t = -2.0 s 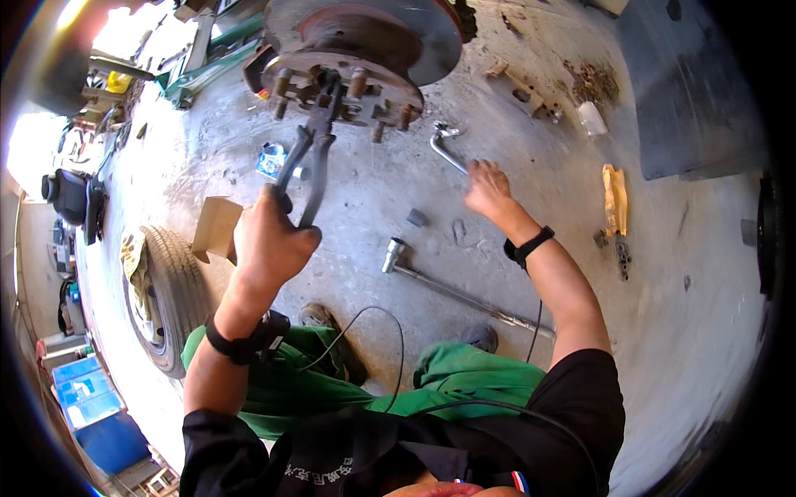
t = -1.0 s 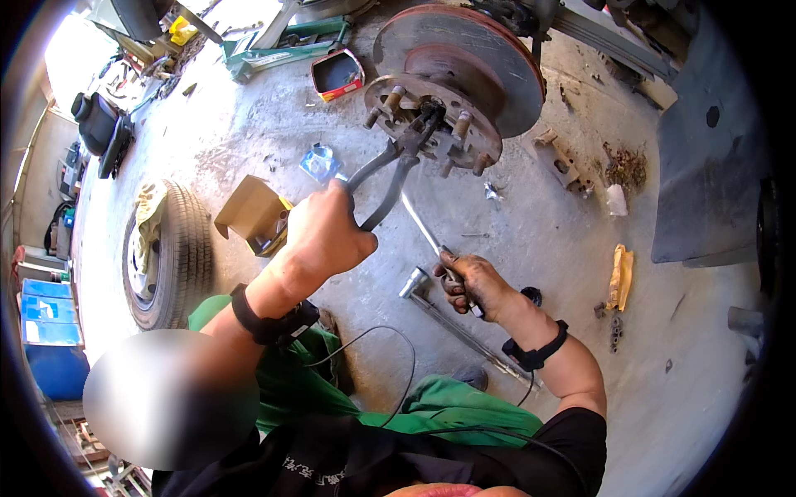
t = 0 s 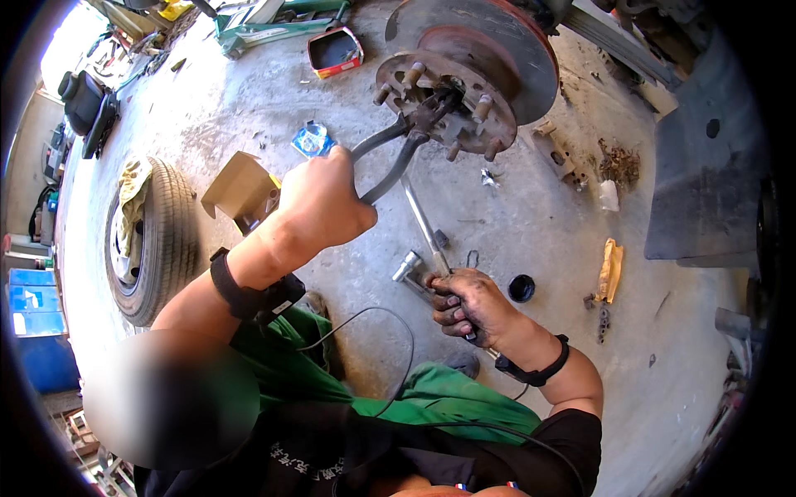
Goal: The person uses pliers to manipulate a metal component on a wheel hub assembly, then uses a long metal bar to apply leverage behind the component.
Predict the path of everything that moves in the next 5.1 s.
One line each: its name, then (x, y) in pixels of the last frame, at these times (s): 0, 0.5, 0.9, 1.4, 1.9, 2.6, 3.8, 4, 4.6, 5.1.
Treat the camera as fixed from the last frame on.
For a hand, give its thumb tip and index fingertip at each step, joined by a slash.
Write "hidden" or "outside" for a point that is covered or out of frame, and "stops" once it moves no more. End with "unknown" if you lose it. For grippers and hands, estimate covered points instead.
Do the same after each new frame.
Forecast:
dark long-handled pliers: (405, 134) (402, 136) (403, 132) (405, 191) (397, 175) (390, 175) (421, 178) (425, 155) (423, 153) (440, 154)
L-shaped chrome metal bar: (438, 253) (454, 232) (487, 213) (451, 235) (449, 224) (475, 237) (515, 203) stops
left hand: (351, 204)/(338, 178) (352, 202)/(335, 180) (351, 203)/(339, 188) (358, 254)/(347, 224) (373, 253)/(366, 187) (350, 234)/(382, 201) (405, 241)/(385, 183) (400, 211)/(381, 166) (397, 173)/(386, 174) (410, 179)/(403, 178)
right hand: (437, 276)/(435, 280) (451, 256)/(442, 256) (465, 251)/(465, 252) (445, 276)/(440, 276) (446, 272)/(440, 273) (431, 259)/(441, 268) (419, 203)/(417, 191) (423, 180)/(418, 172) (423, 161)/(413, 152) (436, 176)/(398, 180)

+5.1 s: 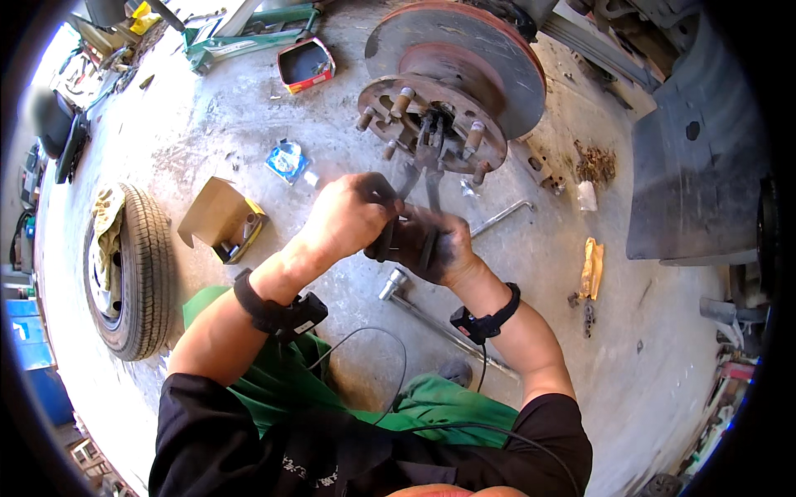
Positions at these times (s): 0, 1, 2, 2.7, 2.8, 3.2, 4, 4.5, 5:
dark long-handled pliers: (423, 176) (441, 186) (465, 192) (449, 196) (448, 194) (467, 189) (489, 190) (501, 221) (494, 221)
left hand: (393, 204)/(385, 202) (447, 195)/(462, 198) (477, 193)/(492, 200) (464, 195)/(459, 198) (464, 198)/(460, 203) (483, 185)/(483, 197) (496, 198)/(504, 200) (498, 201)/(512, 202) (494, 201)/(500, 211)
right hand: (420, 201)/(381, 207) (443, 238)/(409, 230) (466, 220)/(439, 224) (458, 216)/(418, 220) (460, 218)/(418, 224) (457, 246)/(490, 207) (464, 242)/(492, 219) (459, 239)/(486, 218) (448, 249)/(489, 223)

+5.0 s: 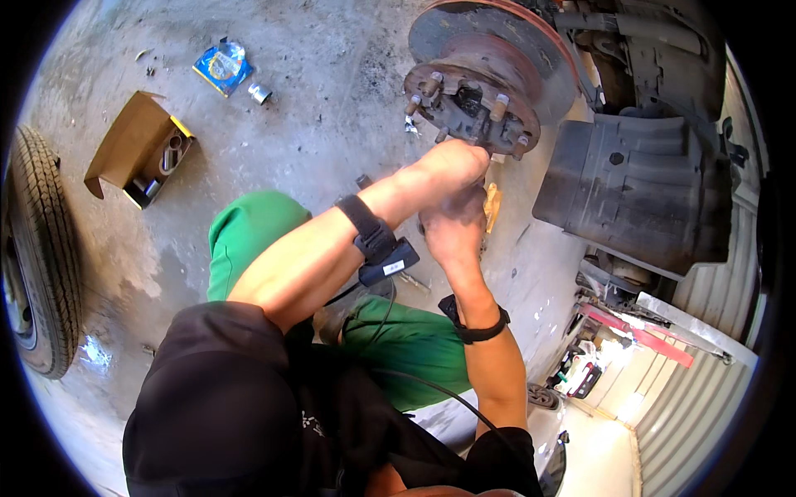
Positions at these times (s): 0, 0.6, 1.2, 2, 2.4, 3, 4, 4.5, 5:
dark long-handled pliers: (475, 184) (500, 172) (513, 208) (455, 169) (445, 153) (440, 140) stops
left hand: (480, 169)/(478, 175) (505, 169)/(503, 172) (524, 192)/(516, 196) (467, 192)/(455, 174) (450, 182)/(428, 158) (424, 145)/(412, 143) (435, 160)/(431, 149) (438, 149)/(425, 140) (437, 149)/(428, 144)
right hand: (434, 200)/(466, 182) (483, 210)/(500, 171) (489, 244)/(498, 210) (427, 228)/(424, 209) (418, 225)/(392, 180) (439, 212)/(394, 159) (416, 184)/(415, 158) (423, 177)/(415, 156) (435, 180)/(403, 156)

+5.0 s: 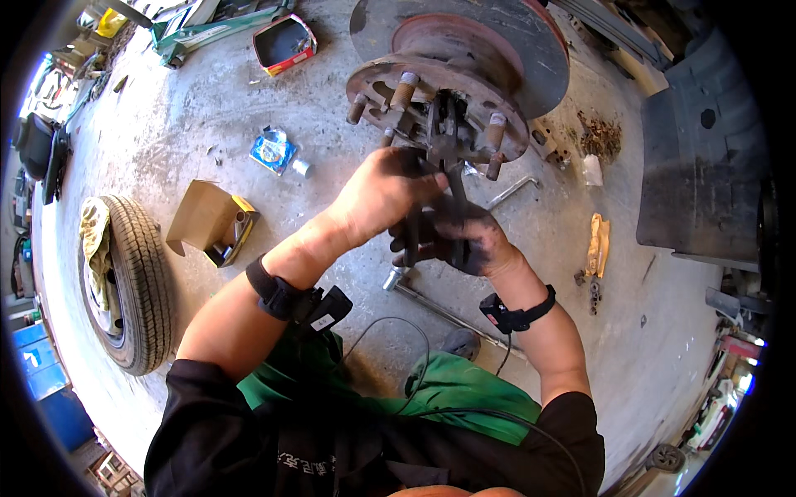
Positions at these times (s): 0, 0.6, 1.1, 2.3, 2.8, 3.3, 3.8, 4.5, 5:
dark long-handled pliers: (439, 171) (441, 164) (437, 166) (447, 173) (437, 170) (464, 174) (438, 179) (449, 184) (419, 178)
left hand: (440, 184)/(438, 181) (457, 183)/(446, 192) (462, 187)/(432, 190) (447, 169)/(412, 185) (458, 200)/(439, 205) (487, 207)/(479, 202) (447, 215)/(443, 202) (456, 223)/(448, 203) (403, 224)/(411, 207)
right hand: (440, 222)/(407, 202) (438, 218)/(406, 211) (424, 216)/(410, 198) (454, 231)/(405, 213) (423, 237)/(398, 233) (493, 251)/(446, 242) (431, 269)/(392, 238) (454, 270)/(417, 247) (402, 256)/(370, 235)

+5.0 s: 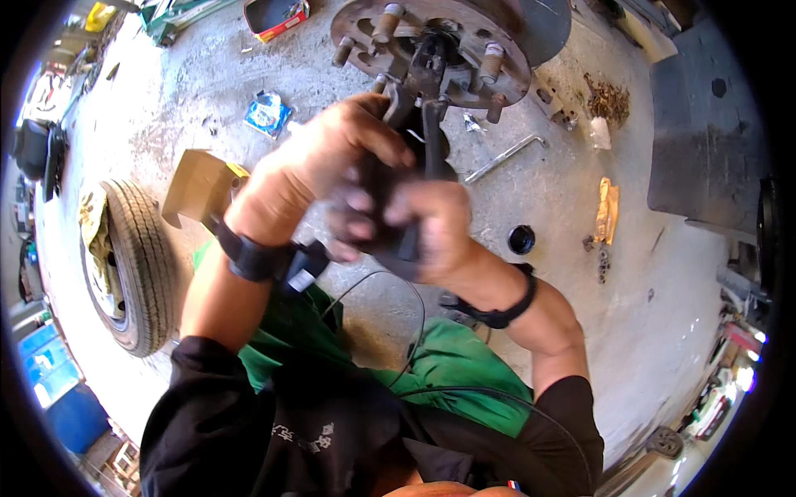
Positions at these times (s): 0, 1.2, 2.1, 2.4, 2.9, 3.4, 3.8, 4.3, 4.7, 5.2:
dark long-handled pliers: (417, 122) (446, 116) (444, 118) (440, 117) (419, 146) (355, 183) (269, 187) (231, 256) (327, 218) (347, 199)
left hand: (401, 174)/(409, 157) (451, 146)/(440, 134) (454, 135)/(448, 131) (440, 134)/(435, 126) (450, 161)/(429, 157) (360, 143)/(374, 157) (267, 142)/(283, 154) (232, 226)/(251, 229) (333, 198)/(332, 203) (359, 180)/(356, 188)
right hand: (398, 204)/(363, 183) (473, 197)/(399, 149) (456, 180)/(415, 147) (443, 182)/(401, 156) (411, 213)/(403, 206) (462, 161)/(468, 150) (464, 166)/(460, 158) (458, 166)/(457, 157) (444, 160)/(441, 139) (430, 152)/(426, 135)

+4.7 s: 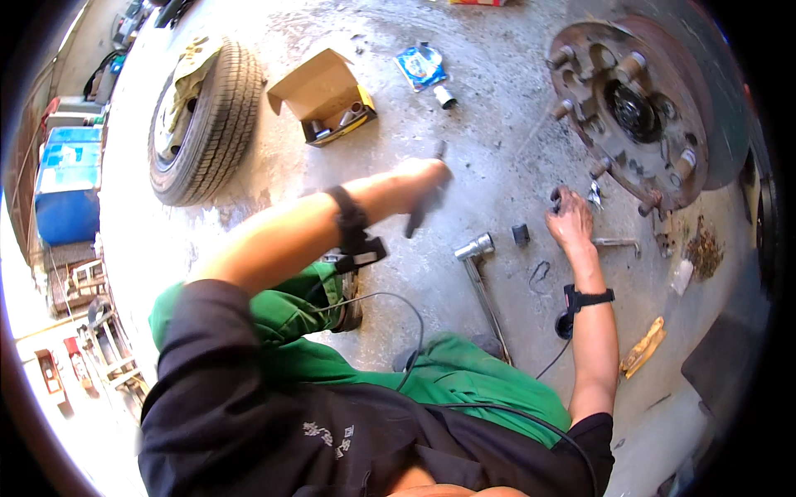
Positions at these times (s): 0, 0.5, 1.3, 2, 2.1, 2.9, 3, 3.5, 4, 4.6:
dark long-handled pliers: (427, 193) (453, 187) (481, 190) (444, 177) (462, 179) (519, 160) (517, 162) (529, 152) (568, 151) (599, 161)
left hand: (443, 179)/(439, 182) (474, 178)/(467, 183) (503, 174)/(496, 179) (450, 184)/(447, 184) (455, 203)/(464, 189) (485, 208)/(489, 169) (487, 209)/(491, 170) (487, 204)/(509, 146) (550, 171)/(552, 141) (575, 166)/(572, 147)
right hand: (552, 211)/(561, 191) (547, 196)/(553, 179) (532, 199)/(541, 189) (571, 219)/(576, 217) (569, 222)/(575, 219) (623, 177)/(609, 126) (624, 175)/(611, 124) (627, 167)/(618, 131) (556, 196)/(550, 163) (593, 213)/(586, 200)

